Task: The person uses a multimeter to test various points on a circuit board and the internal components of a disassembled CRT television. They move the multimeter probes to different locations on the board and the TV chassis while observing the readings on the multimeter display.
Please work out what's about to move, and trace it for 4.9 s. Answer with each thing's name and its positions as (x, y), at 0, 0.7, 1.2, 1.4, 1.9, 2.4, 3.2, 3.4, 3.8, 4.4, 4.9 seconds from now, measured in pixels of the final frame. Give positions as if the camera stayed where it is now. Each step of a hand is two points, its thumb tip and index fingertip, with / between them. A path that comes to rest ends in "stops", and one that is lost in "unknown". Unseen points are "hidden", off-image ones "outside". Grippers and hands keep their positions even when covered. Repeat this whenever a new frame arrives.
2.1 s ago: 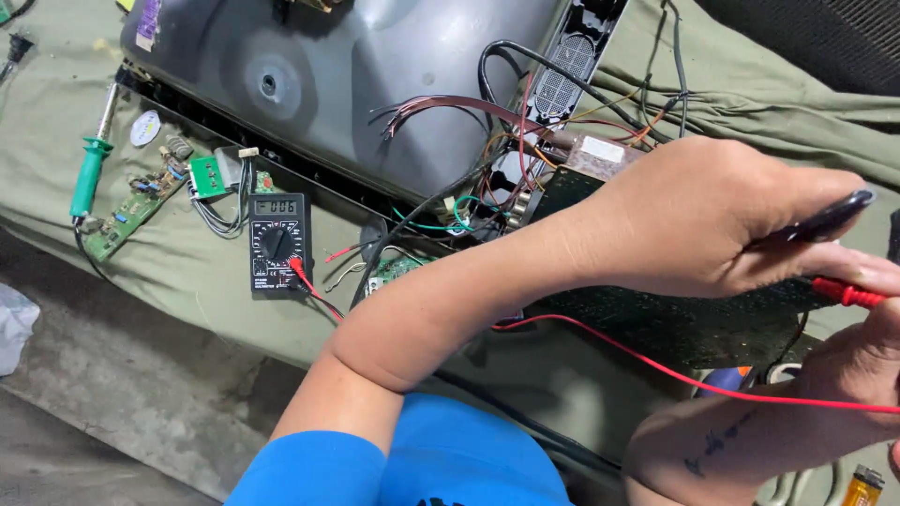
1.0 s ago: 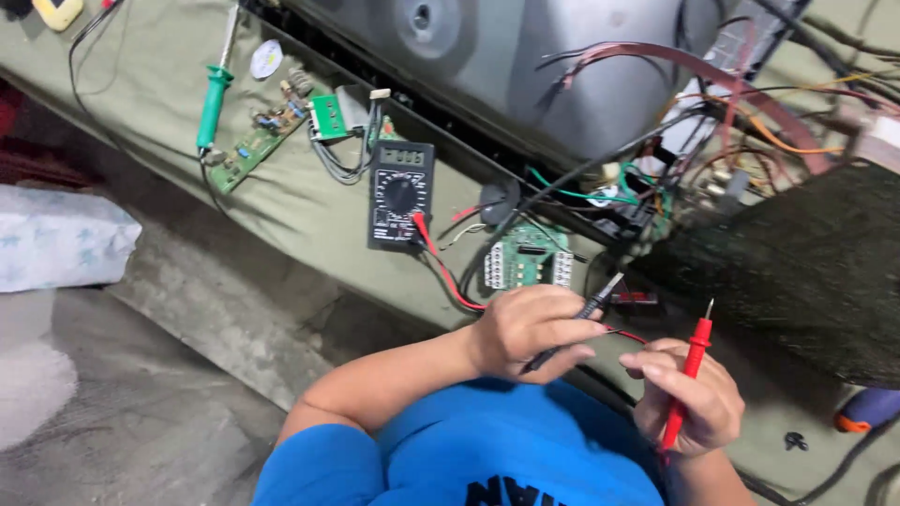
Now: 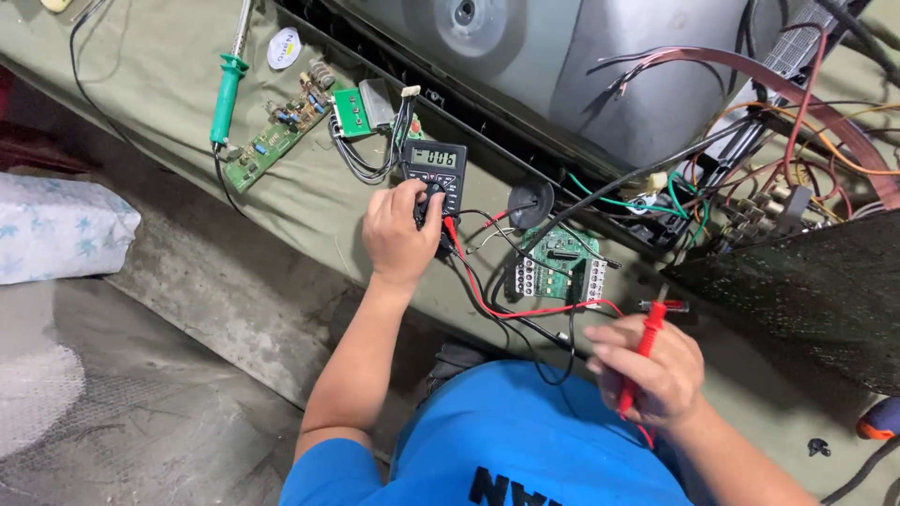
black digital multimeter: (430, 191) (422, 187) (430, 190) (435, 196) (451, 224) stops
red multimeter probe: (643, 351) (515, 245) (546, 270) (580, 305) (816, 391) (766, 375) (706, 362) (740, 355) (724, 346) (687, 332) (692, 334)
black multimeter probe: (422, 205) (401, 178) (429, 209) (427, 211) (436, 238) (740, 319) (709, 335) (719, 350) (712, 327) (685, 310) (688, 310)
left hand: (435, 197)/(423, 188) (432, 184)/(424, 204) (434, 187)/(428, 207) (435, 192)/(430, 202) (461, 284)/(471, 261) (728, 335)/(746, 309) (699, 340)/(722, 329) (707, 351)/(732, 336) (696, 334)/(718, 315) (676, 323)/(696, 302) (672, 324)/(694, 307)
right hand: (591, 350)/(601, 344) (477, 266)/(480, 253) (504, 289)/(506, 280) (538, 324)/(537, 303) (731, 383)/(757, 378) (754, 375)/(742, 356) (694, 359)/(692, 342) (725, 353)/(702, 345) (706, 348)/(701, 338) (676, 346)/(682, 342) (681, 344)/(681, 344)

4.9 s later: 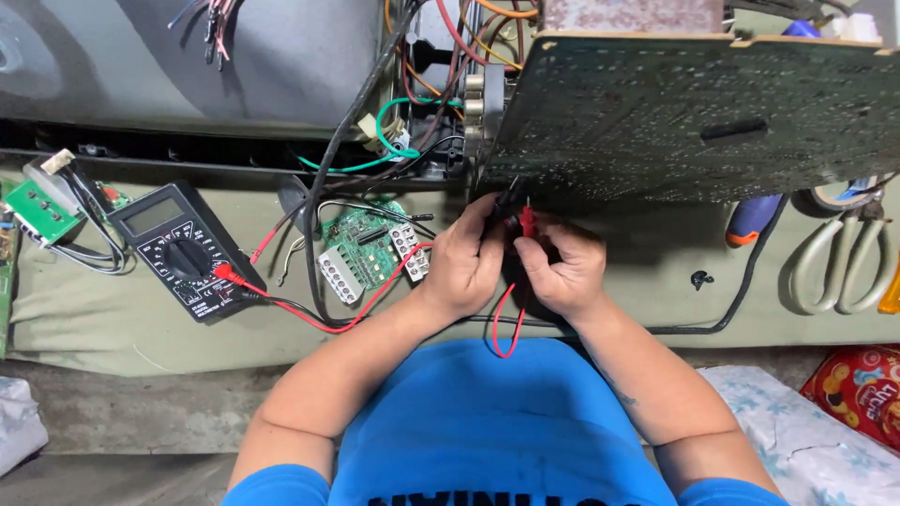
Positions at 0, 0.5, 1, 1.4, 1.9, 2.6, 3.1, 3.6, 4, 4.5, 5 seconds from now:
left hand: (496, 229)/(508, 201) (500, 229)/(514, 206) (491, 226)/(511, 215) stops
right hand: (519, 240)/(523, 238) (524, 236)/(525, 213) (518, 229)/(527, 223) (523, 233)/(531, 230) (523, 233)/(528, 232) (525, 235)/(532, 234) (527, 234)/(533, 233) (527, 234)/(534, 234) (533, 230)/(537, 229) (530, 223)/(532, 225) (538, 233)/(536, 235)

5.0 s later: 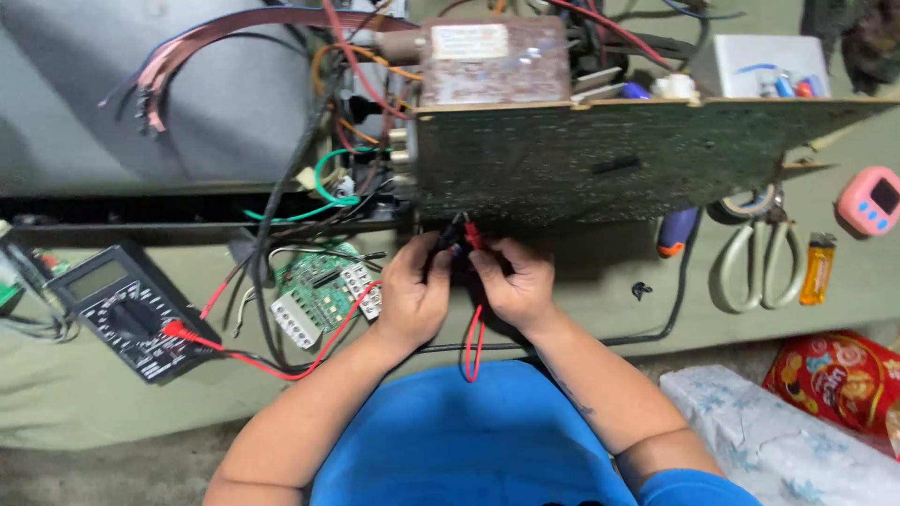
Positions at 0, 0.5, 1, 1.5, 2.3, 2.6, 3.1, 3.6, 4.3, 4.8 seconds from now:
red multimeter probe: (474, 236) (482, 240) (484, 239) (481, 237) (482, 239) (481, 239) (479, 237) (479, 239) (492, 242) (483, 238)
right hand: (480, 254)/(479, 257) (478, 256)/(482, 261) (479, 255)/(484, 261) (478, 257)/(484, 262) (478, 257)/(485, 264) (479, 259)/(486, 264) (478, 258)/(481, 264) (479, 258)/(484, 262) stops

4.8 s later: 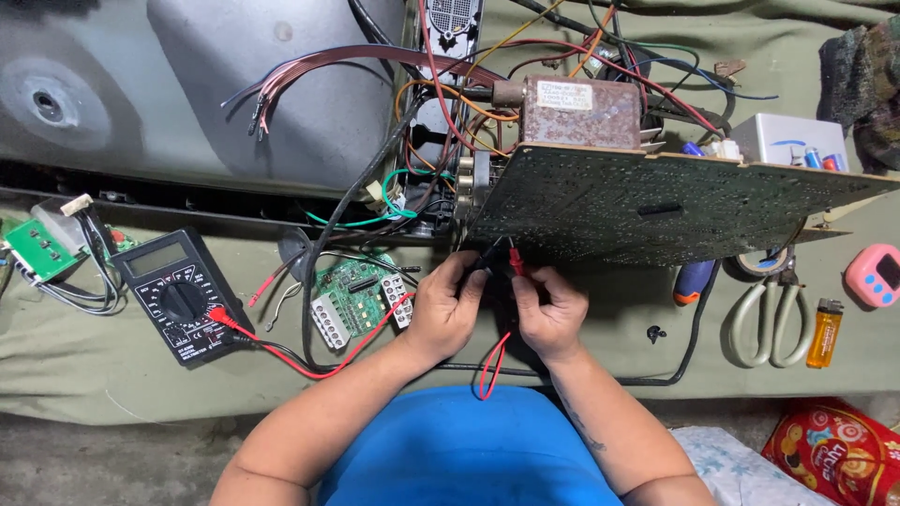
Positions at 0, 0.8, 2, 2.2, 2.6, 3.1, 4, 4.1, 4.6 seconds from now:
right hand: (516, 280)/(517, 290) (517, 272)/(514, 281) (522, 273)/(519, 288) (520, 271)/(520, 285) (518, 271)/(519, 287) (518, 271)/(517, 284) (514, 275)/(514, 277) (514, 274)/(515, 273) (511, 273)/(513, 265)

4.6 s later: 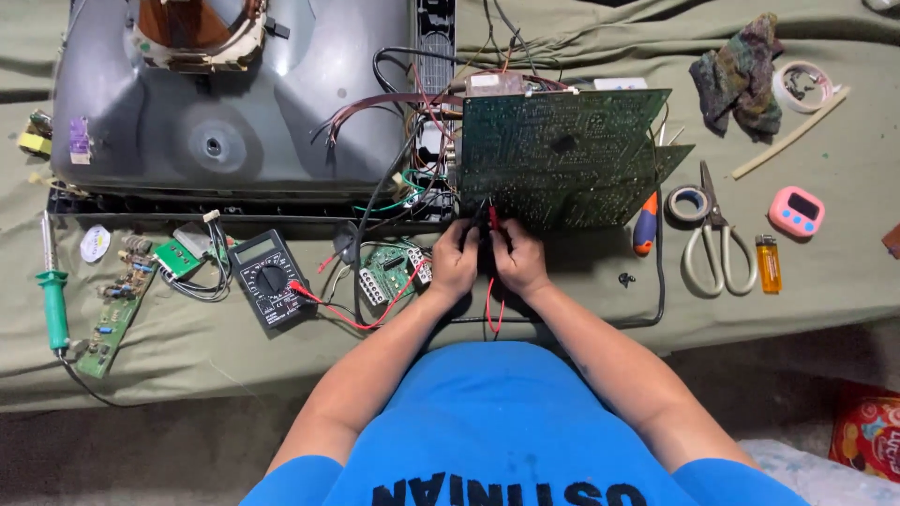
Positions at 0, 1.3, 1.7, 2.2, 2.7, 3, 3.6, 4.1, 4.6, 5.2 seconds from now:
red multimeter probe: (494, 218) (490, 219) (489, 220) (490, 223) (491, 230) stops
right hand: (491, 235)/(493, 232) (490, 233)/(488, 232) (491, 234)/(490, 233) (490, 236)/(490, 236) (491, 241)/(491, 243) (492, 244)/(492, 246) stops

